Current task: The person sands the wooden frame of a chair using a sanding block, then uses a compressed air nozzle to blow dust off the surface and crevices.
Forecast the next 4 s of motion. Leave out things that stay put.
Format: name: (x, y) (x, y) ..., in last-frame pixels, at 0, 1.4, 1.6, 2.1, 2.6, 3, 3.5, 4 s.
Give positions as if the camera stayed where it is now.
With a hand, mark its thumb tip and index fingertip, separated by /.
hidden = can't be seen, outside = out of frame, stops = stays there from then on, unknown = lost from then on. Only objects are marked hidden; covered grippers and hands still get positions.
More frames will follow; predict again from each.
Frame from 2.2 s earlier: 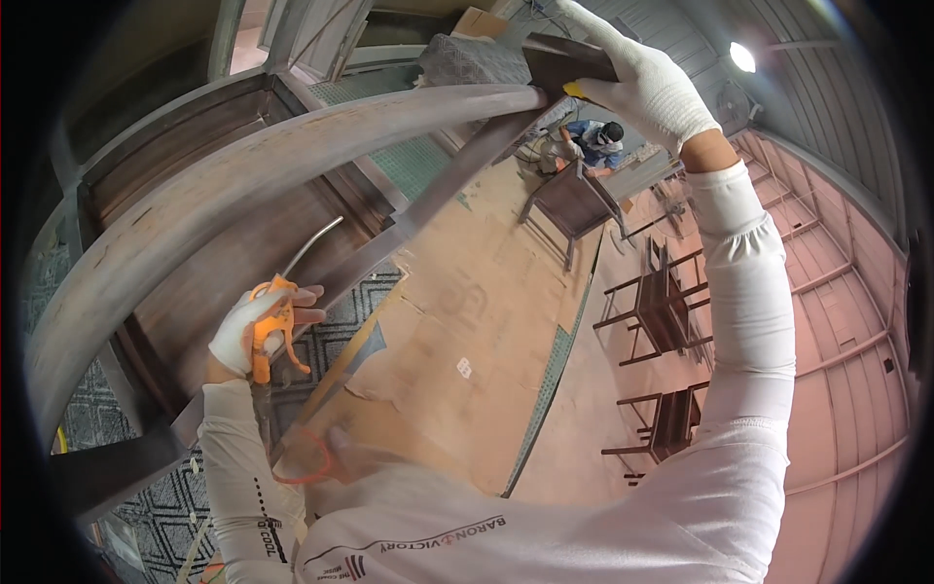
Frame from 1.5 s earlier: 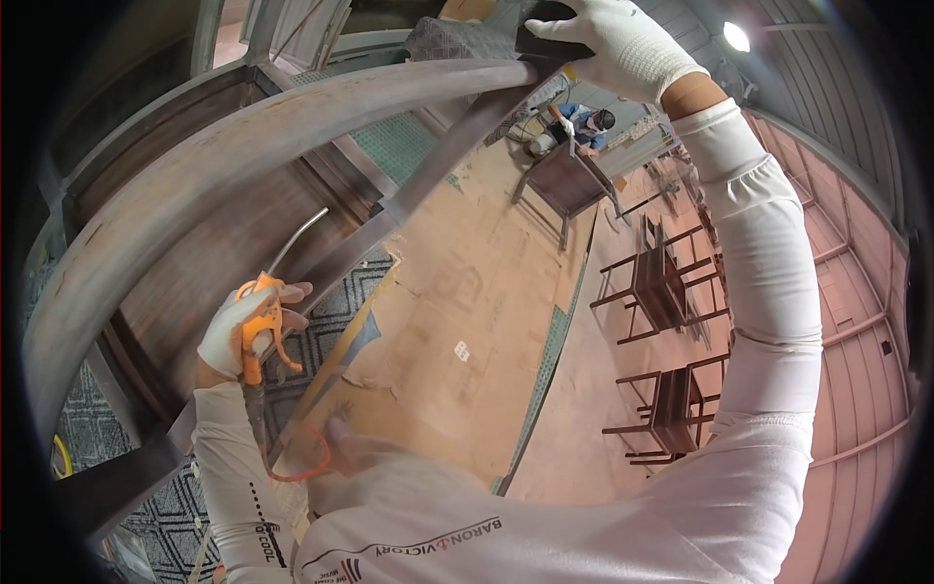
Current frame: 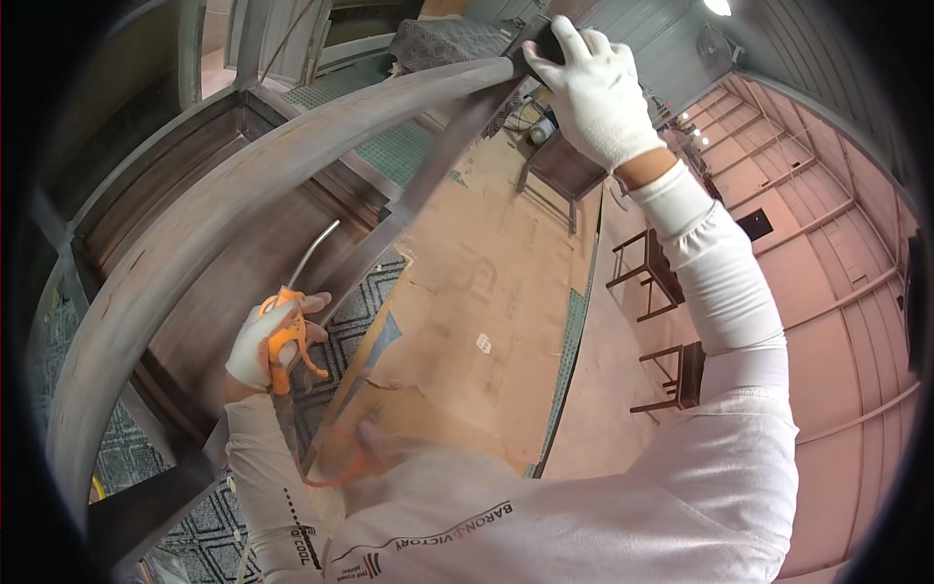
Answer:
dark sanding block with orange ends: (539, 47) (547, 25) (538, 40) (561, 115) (476, 316) (445, 273) (321, 438) (276, 468)
orange air blow gun with metal nozzle: (286, 327) (284, 320) (283, 319) (299, 330) (237, 446) (382, 342) (363, 492) (379, 462)
orange air hose: (333, 482) (350, 492) (348, 493) (372, 510) (422, 541) hidden hidden hidden
left hand: (285, 302)/(309, 297) (279, 296)/(306, 293) (280, 294)/(304, 291) (313, 298)/(320, 296) (259, 402)/(263, 400) (417, 356)/(393, 336) (298, 461)/(296, 414) (320, 462)/(256, 434)
right hand: (555, 78)/(525, 42) (543, 45)/(548, 11) (534, 72)/(538, 38) (546, 157)/(564, 117) (474, 332)/(485, 307) (449, 299)/(451, 261) (370, 460)/(332, 415) (423, 544)/(333, 469)

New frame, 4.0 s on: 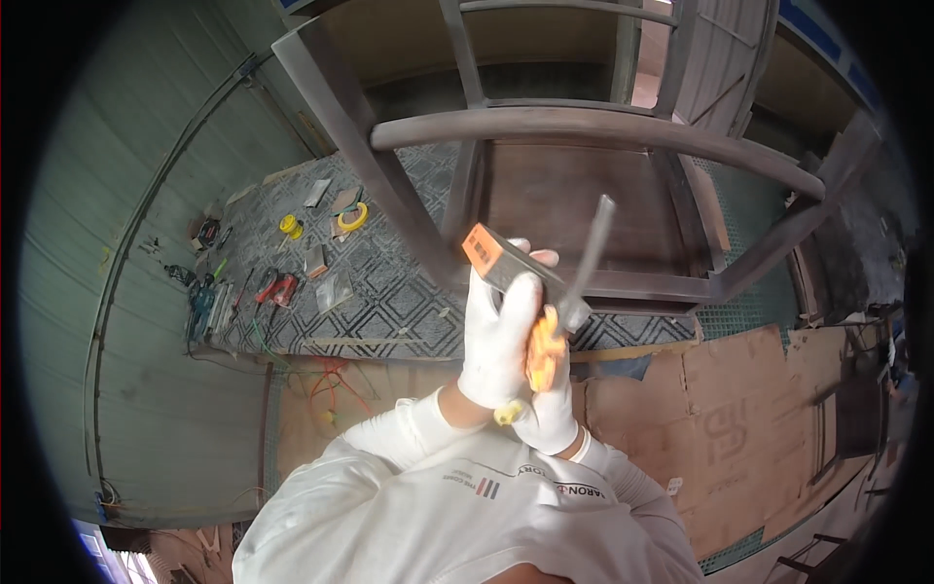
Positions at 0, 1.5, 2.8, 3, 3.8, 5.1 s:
dark sanding block with orange ends: (506, 266) (663, 138) (500, 238) (499, 236) (474, 266) (565, 399)
orange air blow gun with metal nozzle: (546, 345) (752, 353) (538, 386) (543, 385) (660, 393) (679, 428)
orange air hose: hidden (632, 413) (425, 403) (417, 409) (564, 441) (619, 476)
left hand: (529, 283)/(517, 250) (644, 150)/(684, 144) (515, 227)/(512, 229) (514, 222)/(514, 224) (480, 260)/(485, 253) (557, 397)/(574, 355)
right hand: (491, 407)/(521, 323) (739, 351)/(722, 338) (533, 389)/(522, 392) (545, 385)/(535, 387) (656, 390)/(642, 389) (673, 428)/(656, 429)

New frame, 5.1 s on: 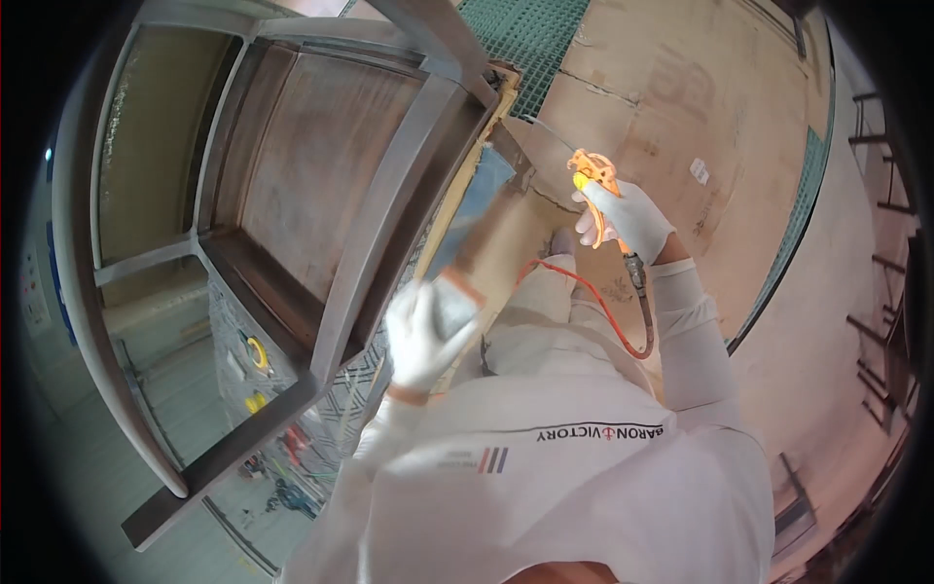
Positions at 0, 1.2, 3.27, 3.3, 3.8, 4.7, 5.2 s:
dark sanding block with orange ends: (452, 302) hidden (92, 181) (102, 168) (345, 224) (350, 235) (377, 199)
orange air blow gun with metal nozzle: (594, 175) (646, 164) outside outside (548, 39) (518, 21) (404, 2)
orange air hose: (591, 289) (496, 304) (554, 165) (535, 178) (533, 122) (513, 16) outside
left hand: (447, 307)/(405, 271) (373, 302)/(363, 313) (177, 187)/(81, 238) (171, 186)/(85, 226) (294, 221)/(290, 218) (323, 270)/(347, 221) (357, 231)/(361, 196)
right hand: (584, 187)/(577, 201) (645, 183)/(653, 198) outside (593, 9)/(587, 24) (556, 55)/(584, 74) (506, 9)/(494, 38) outside/(399, 14)

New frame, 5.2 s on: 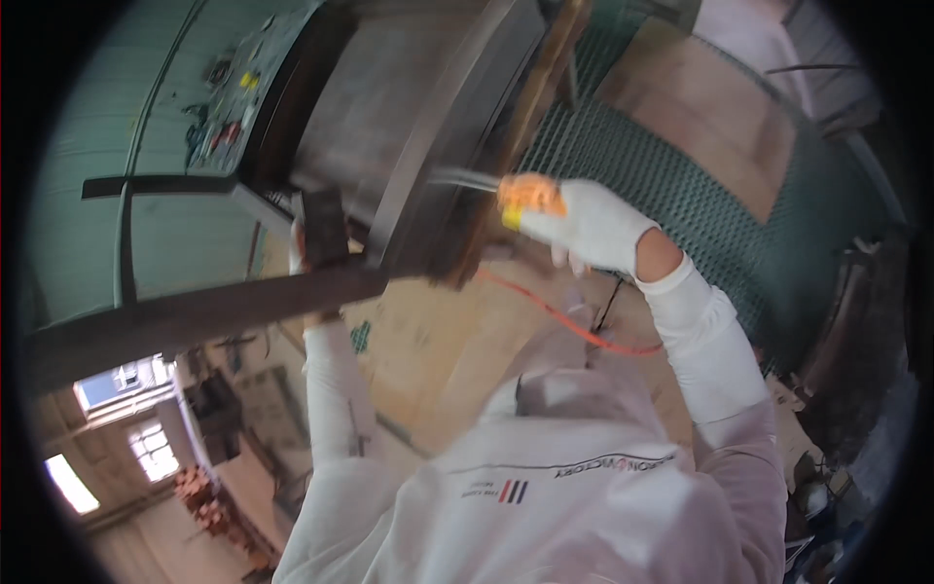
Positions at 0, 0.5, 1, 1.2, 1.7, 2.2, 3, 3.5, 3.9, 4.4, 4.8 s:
dark sanding block with orange ends: (323, 226) (289, 263) (391, 381) (438, 384) (463, 373) (434, 352) (473, 93) outside outside outside outside
orange air blow gun with metal nozzle: (531, 197) (603, 84) (600, 84) (609, 80) (516, 287) (503, 285) (645, 7) outside outside outside hidden
orange air hose: (562, 317) (597, 289) (629, 251) (624, 260) (523, 248) (632, 306) (711, 194) (743, 135) (733, 129) (732, 133) (738, 100)
left hand: (289, 232)/(325, 210) (274, 277)/(293, 247) (365, 388)/(372, 369) (406, 391)/(419, 374) (435, 378)/(443, 365) (418, 353)/(418, 341) (490, 97)/(445, 95) outside outside outside unknown
right hand: (526, 196)/(524, 187) (593, 94)/(606, 120) (600, 81)/(608, 106) (598, 85)/(603, 108) (519, 286)/(528, 277) (504, 287)/(512, 267) outside outside outside outside unknown

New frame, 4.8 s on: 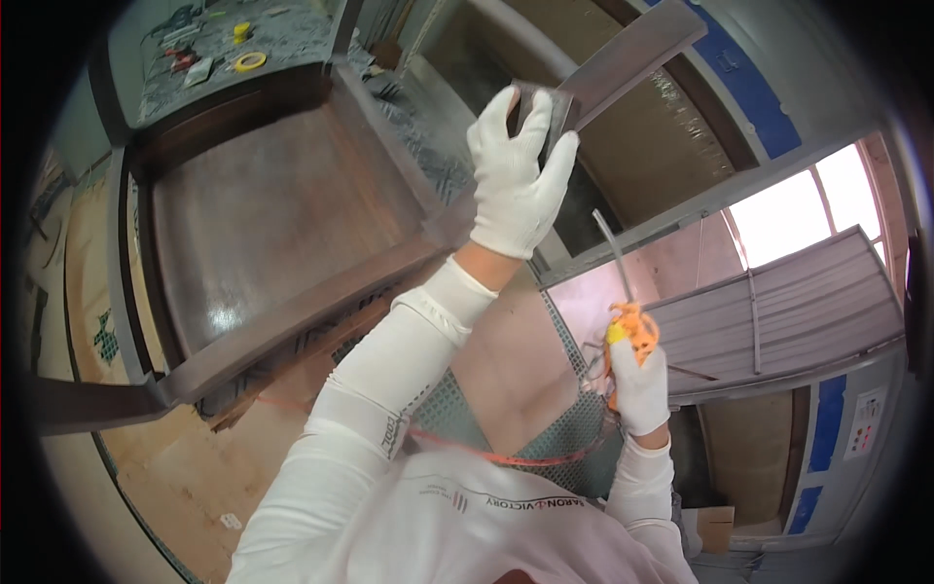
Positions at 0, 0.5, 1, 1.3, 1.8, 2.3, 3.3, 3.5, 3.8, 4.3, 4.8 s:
dark sanding block with orange ends: (541, 117) (515, 121) (522, 20) (516, 40) (340, 209) (297, 201) (369, 236) (352, 270) (352, 289) (360, 282) (362, 273)
orange air blow gun with metal nozzle: (633, 331) (710, 232) (731, 245) (618, 255) (506, 281) (463, 271) (400, 123) (374, 114) (367, 80) (391, 6) (395, 5)
orange air hose: (504, 458) (522, 438) (512, 417) (492, 404) (482, 396) (487, 399) (484, 245) (449, 234) (439, 198) (465, 122) (465, 151)
left hand: (565, 148)/(540, 103) (520, 152)/(508, 105) (524, 44)/(537, 16) (508, 38)/(523, 10) (339, 178)/(336, 173) (313, 229)/(295, 213) (375, 232)/(361, 232) (355, 274)/(344, 260) (349, 286)/(332, 282) (357, 280)/(338, 280) (358, 270)/(338, 272)
right hand: (620, 328)/(610, 318) (698, 236)/(675, 229) (706, 253)/(688, 238) (600, 269)/(585, 261) (504, 288)/(502, 304) (464, 279)/(474, 297) (395, 123)/(402, 144) (366, 111)/(375, 126) (360, 81)/(361, 101) (392, 7)/(380, 23) (392, 5)/(381, 23)

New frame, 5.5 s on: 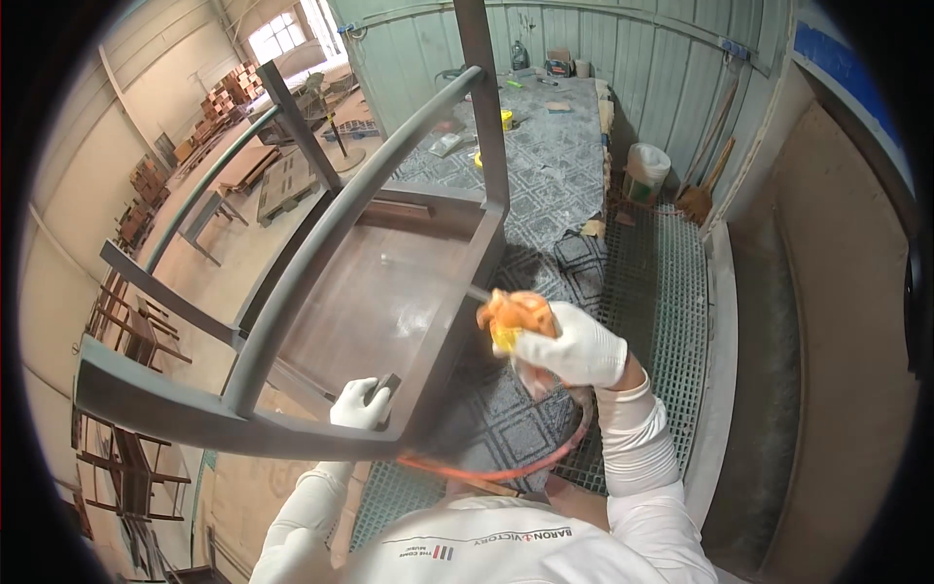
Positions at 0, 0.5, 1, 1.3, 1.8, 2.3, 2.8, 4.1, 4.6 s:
dark sanding block with orange ends: (384, 391) (387, 387) (385, 384) (385, 376) (308, 492) (302, 536) (301, 530) (169, 281) (220, 182)
orange air blow gun with metal nozzle: (517, 318) (509, 333) (544, 375) (532, 452) (486, 533) (280, 511) (184, 448) (319, 263) (304, 222)
orange air hose: (504, 474) (487, 483) (508, 508) (473, 504) (377, 520) (243, 500) (279, 422) (206, 280) (229, 214)
left hand: (384, 392)/(374, 384) (389, 390)/(377, 382) (384, 384)/(371, 375) (384, 378)/(370, 365) (300, 494)/(309, 472) (288, 531)/(309, 520) (291, 510)/(299, 514) (161, 275)/(171, 270) (216, 176)/(228, 174)
right hand: (502, 330)/(492, 332) (503, 358)/(485, 351) (531, 390)/(539, 405) (522, 463)/(536, 476) (464, 552)/(466, 533) (267, 528)/(265, 517) (175, 463)/(181, 463) (323, 253)/(315, 261) (303, 217)/(304, 227)

